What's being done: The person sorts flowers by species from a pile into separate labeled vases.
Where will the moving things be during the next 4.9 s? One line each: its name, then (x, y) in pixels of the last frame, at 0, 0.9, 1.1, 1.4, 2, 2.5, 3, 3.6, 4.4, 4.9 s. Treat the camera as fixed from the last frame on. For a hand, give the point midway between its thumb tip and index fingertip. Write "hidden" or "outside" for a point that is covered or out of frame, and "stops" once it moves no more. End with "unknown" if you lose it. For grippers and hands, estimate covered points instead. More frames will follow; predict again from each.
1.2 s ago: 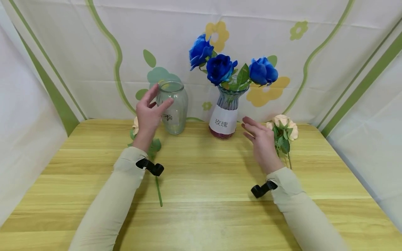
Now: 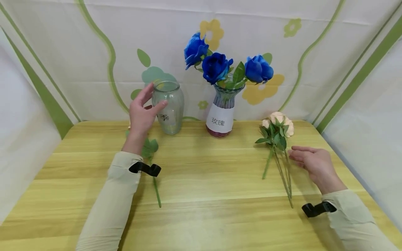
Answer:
peach rose: (282, 142) (298, 123) (308, 115) (316, 111) (307, 110) (301, 109) (301, 110) (287, 107) (251, 100) (235, 101)
right hand: (291, 150) (295, 140) (296, 134) (294, 125) (282, 117) (276, 118) (276, 118) (263, 111) (217, 97) (203, 94)

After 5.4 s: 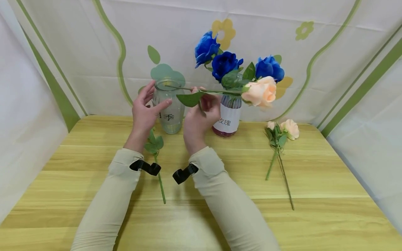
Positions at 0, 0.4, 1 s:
peach rose: (227, 92) (214, 79) (202, 67)
right hand: (196, 88) (186, 83) (184, 78)

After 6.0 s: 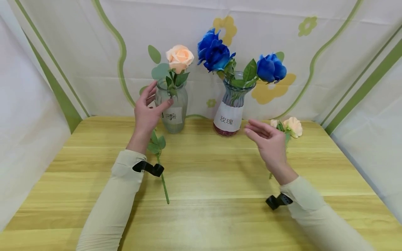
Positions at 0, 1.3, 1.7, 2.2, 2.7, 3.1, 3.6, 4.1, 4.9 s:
peach rose: (278, 130) (278, 130) (290, 146) (294, 140) (295, 133) (294, 134) (299, 129) (303, 122) (289, 115)
peach rose with short stem: (287, 137) (287, 137) (287, 137) (287, 137) (290, 131) stops
right hand: (248, 125) (289, 152) (285, 157) (284, 151) (286, 143) (286, 143) (295, 135) (294, 133) (280, 123)

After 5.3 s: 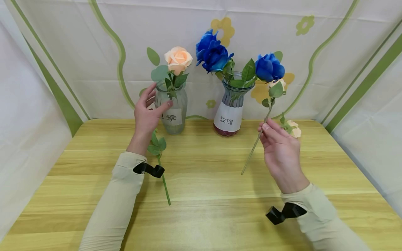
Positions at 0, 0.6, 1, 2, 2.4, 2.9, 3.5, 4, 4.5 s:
peach rose: (267, 116) (258, 117) (262, 124) (251, 107) (239, 100) (230, 90) (219, 87) (205, 84) (193, 72)
right hand: (265, 121) (248, 125) (244, 129) (224, 101) (212, 92) (209, 84) (199, 84) (187, 85) (179, 81)

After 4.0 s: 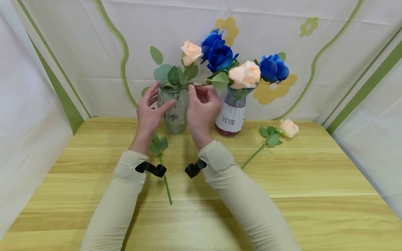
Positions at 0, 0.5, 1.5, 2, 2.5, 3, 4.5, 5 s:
peach rose: (209, 84) (197, 71) (184, 78) stops
peach rose with short stem: (270, 139) (270, 139) (270, 139) (270, 139) (270, 139) (270, 139) (270, 140) (276, 126)
right hand: (191, 85) (183, 80) (187, 90) (220, 111) (261, 127) (278, 138) (260, 153) (269, 140)

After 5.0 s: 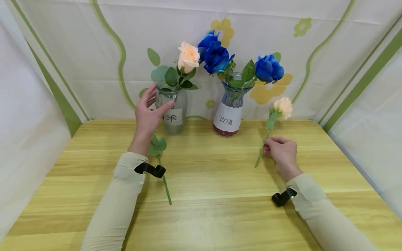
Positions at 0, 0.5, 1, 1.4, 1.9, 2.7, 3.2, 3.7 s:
peach rose with short stem: (272, 125) (286, 110) (295, 106) (297, 108) (275, 109) (249, 101) (233, 92) (230, 88)
right hand: (266, 139) (271, 121) (277, 113) (266, 111) (239, 107) (214, 94) (203, 85) (201, 81)

